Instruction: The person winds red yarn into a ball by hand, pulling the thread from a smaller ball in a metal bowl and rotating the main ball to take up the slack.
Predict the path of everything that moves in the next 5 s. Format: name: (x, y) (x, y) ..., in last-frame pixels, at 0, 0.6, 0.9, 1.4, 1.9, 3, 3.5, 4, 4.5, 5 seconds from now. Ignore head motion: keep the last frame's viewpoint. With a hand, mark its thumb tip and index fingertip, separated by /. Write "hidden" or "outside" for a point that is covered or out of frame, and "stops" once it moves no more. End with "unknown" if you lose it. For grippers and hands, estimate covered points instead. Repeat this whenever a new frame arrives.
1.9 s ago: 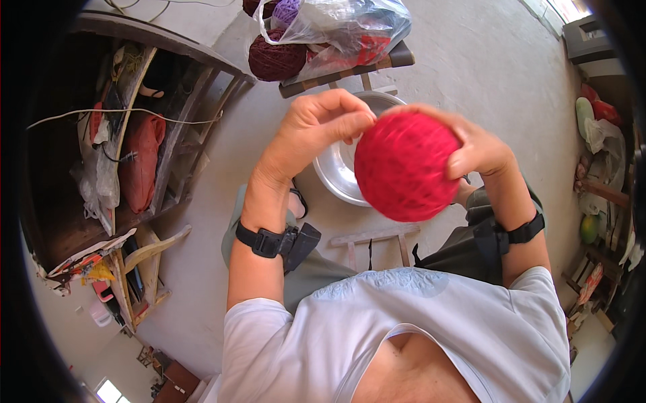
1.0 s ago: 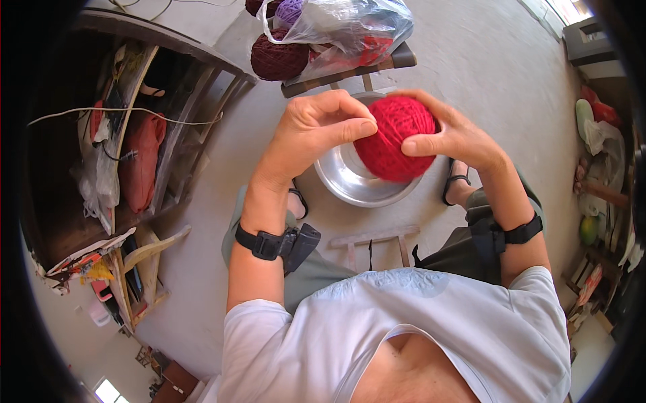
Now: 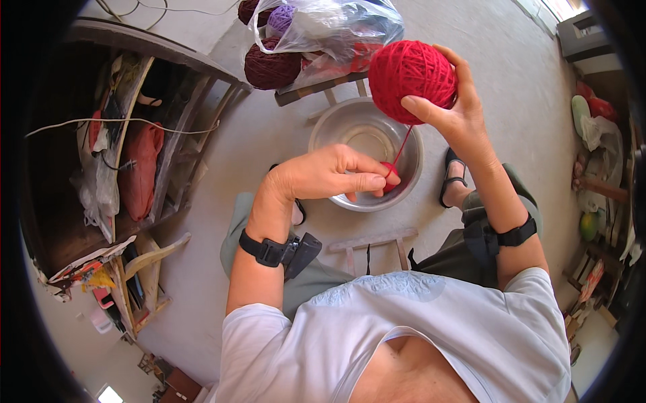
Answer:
large red yarn ball: (413, 82) (394, 160) (447, 58) (399, 109) (401, 167) (412, 128) (426, 98) (406, 122) (433, 168) (422, 77)
small red yarn ball: (387, 177) (346, 178) (354, 173) hidden hidden (373, 170) (367, 174) (339, 179) (327, 164) (315, 139)
left hand: (383, 181)/(392, 180) (355, 118)/(359, 121) (370, 127)/(378, 127) (373, 171)/(381, 168) (360, 126)/(363, 126) (382, 156)/(392, 120) (364, 140)/(365, 142) (361, 163)/(361, 164) (375, 123)/(383, 126) (389, 165)/(396, 169)
right hand: (407, 100)/(432, 52) (430, 151)/(380, 114) (522, 76)/(453, 36) (399, 119)/(410, 68) (433, 161)/(378, 123) (465, 166)/(409, 71) (462, 109)/(429, 67) (413, 129)/(408, 86) (478, 160)/(415, 117) (458, 82)/(436, 62)

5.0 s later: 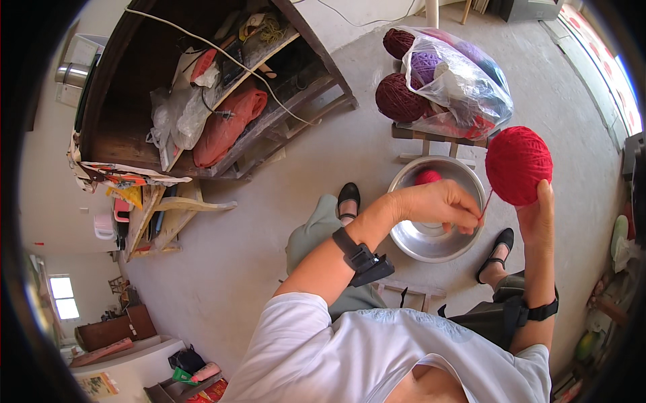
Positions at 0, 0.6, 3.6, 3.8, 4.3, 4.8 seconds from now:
large red yarn ball: (519, 165) (482, 228) (516, 164) (493, 185) (507, 207) (510, 170)
small red yarn ball: (428, 180) (414, 211) hidden (472, 218) (463, 222) hidden
left hand: (476, 225)/(477, 230) (473, 191)/(472, 192) (475, 224)/(475, 228) (474, 215)/(473, 218) (469, 171)/(470, 174) (474, 232)/(474, 234)
right hand: (543, 180)/(531, 156) (511, 233)/(483, 190) (529, 172)/(529, 151) (497, 192)/(508, 156) (533, 218)/(500, 180) (525, 173)/(529, 152)

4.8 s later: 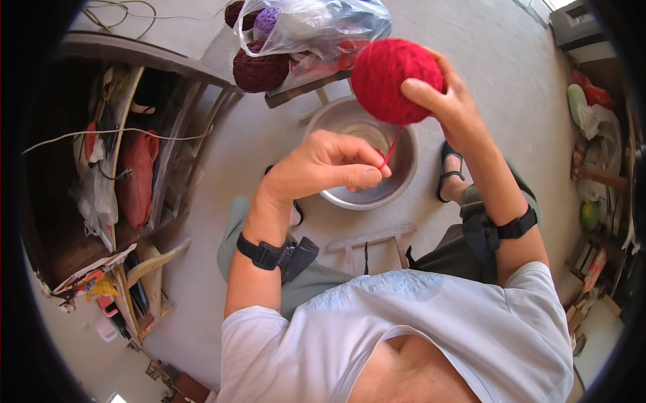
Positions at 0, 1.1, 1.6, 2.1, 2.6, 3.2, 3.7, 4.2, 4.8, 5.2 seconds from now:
large red yarn ball: (397, 82) (406, 70) (378, 160) (437, 52) (380, 126) (429, 57) (387, 119) (421, 105) (390, 101) (387, 174)
small red yarn ball: hidden hidden hidden (372, 178) (359, 164) (343, 147) (335, 167) (343, 175) (378, 155) hidden
left hand: (377, 175)/(382, 175) (383, 169)/(386, 168) (349, 138)/(350, 134) (360, 135)/(371, 133) (355, 151)/(356, 146) (354, 127)/(366, 122) (358, 150)/(360, 151) (348, 120)/(357, 119) (360, 163)/(371, 159) (346, 131)/(349, 127)
right hand: (411, 78)/(418, 52) (423, 70)/(421, 48) (384, 156)/(370, 116) (516, 67)/(445, 28) (384, 134)/(382, 85) (502, 70)/(433, 38) (388, 133)/(389, 80) (471, 104)/(408, 77) (392, 109)/(406, 61) (412, 172)/(366, 130)

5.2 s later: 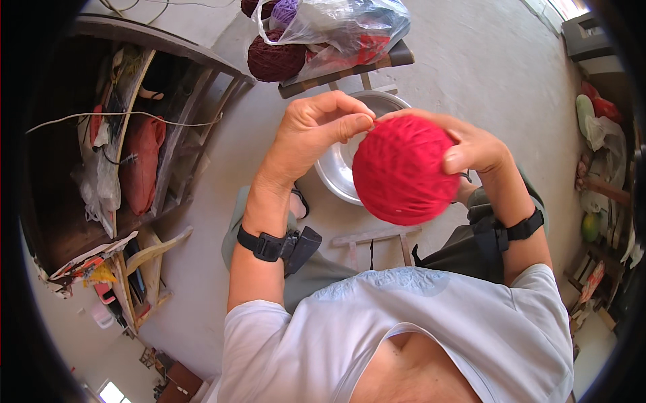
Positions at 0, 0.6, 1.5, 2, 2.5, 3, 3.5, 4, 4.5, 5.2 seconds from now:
large red yarn ball: (406, 169) (437, 66) (398, 155) (452, 48) (396, 129) (461, 52) (399, 122) (443, 93) (410, 95) (440, 86)
small red yarn ball: hidden hidden (347, 141) (345, 143) (344, 145) (352, 145) (348, 147) (349, 144) (386, 145) (350, 146)
left hand: (367, 123)/(370, 120) (397, 162)/(401, 163) (369, 122)/(367, 117) (388, 143)/(395, 148) (364, 125)/(366, 123) (375, 120)/(384, 121) (370, 135)/(371, 133) (368, 110)/(376, 110) (387, 149)/(393, 143) (370, 106)/(381, 105)
right hand: (434, 169)/(385, 125) (450, 68)/(452, 47) (412, 175)/(391, 110) (497, 56)/(455, 31) (406, 139)/(397, 93) (519, 70)/(465, 34) (403, 134)/(402, 83) (491, 111)/(431, 70) (415, 104)/(424, 59) (485, 106)/(431, 63)

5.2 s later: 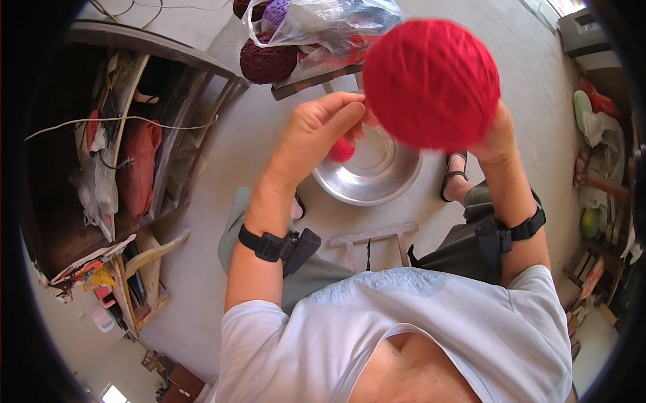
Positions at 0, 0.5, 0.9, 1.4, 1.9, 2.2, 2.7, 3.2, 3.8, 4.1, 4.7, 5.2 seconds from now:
large red yarn ball: (431, 86) (391, 82) (401, 90) (425, 63) (391, 148) (461, 116) (413, 80) (407, 152) (434, 59) (402, 101) (449, 100) (415, 75)
small red yarn ball: (341, 148) (347, 146) (347, 146) (328, 156) (310, 166) (314, 165) (310, 175) (306, 185) (359, 181) (358, 161) (325, 158) (301, 156)
left hand: (361, 107)/(372, 106) (377, 113)/(374, 100) (386, 130)/(377, 95) (387, 152)/(392, 154) (367, 133)/(363, 128) (367, 108)/(372, 110) (391, 168)/(396, 166) (368, 122)/(369, 121) (399, 155)/(398, 162) (378, 148)/(379, 147) (374, 111)/(382, 115) (395, 166)/(402, 170)
right hand: (477, 105)/(423, 63) (435, 86)/(416, 56) (442, 82)/(401, 69) (448, 56)/(434, 46) (410, 144)/(385, 111) (498, 109)/(455, 85) (416, 92)/(431, 51) (442, 139)/(395, 109) (465, 64)/(449, 42) (403, 116)/(410, 63) (485, 107)/(452, 88) (419, 85)/(436, 46)

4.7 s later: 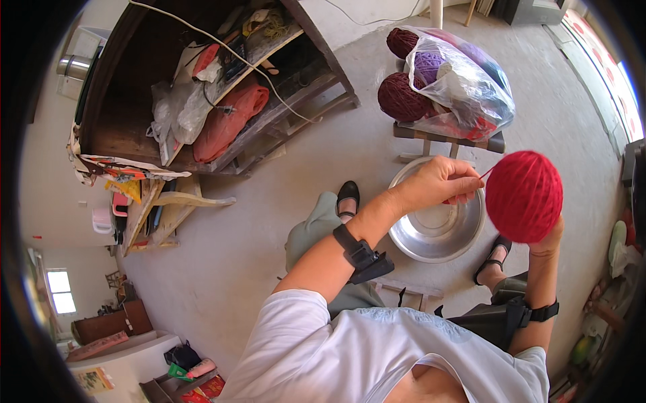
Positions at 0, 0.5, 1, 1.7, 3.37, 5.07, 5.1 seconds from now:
large red yarn ball: (524, 196) (510, 169) (484, 234) (508, 172) (481, 201) (477, 219) (477, 220)
small red yarn ball: (427, 203) (408, 193) (417, 233) (447, 225) (450, 229) hidden hidden
left hand: (479, 185)/(481, 190) (477, 231)/(477, 237) (473, 192)/(474, 194) (478, 222)/(478, 226) (471, 194)/(471, 192) stops
right hand: (546, 211)/(528, 188) (512, 178)/(531, 152) (510, 234)/(482, 193) (510, 181)/(525, 152) (493, 201)/(491, 172) (495, 225)/(481, 186) (496, 226)/(479, 189)

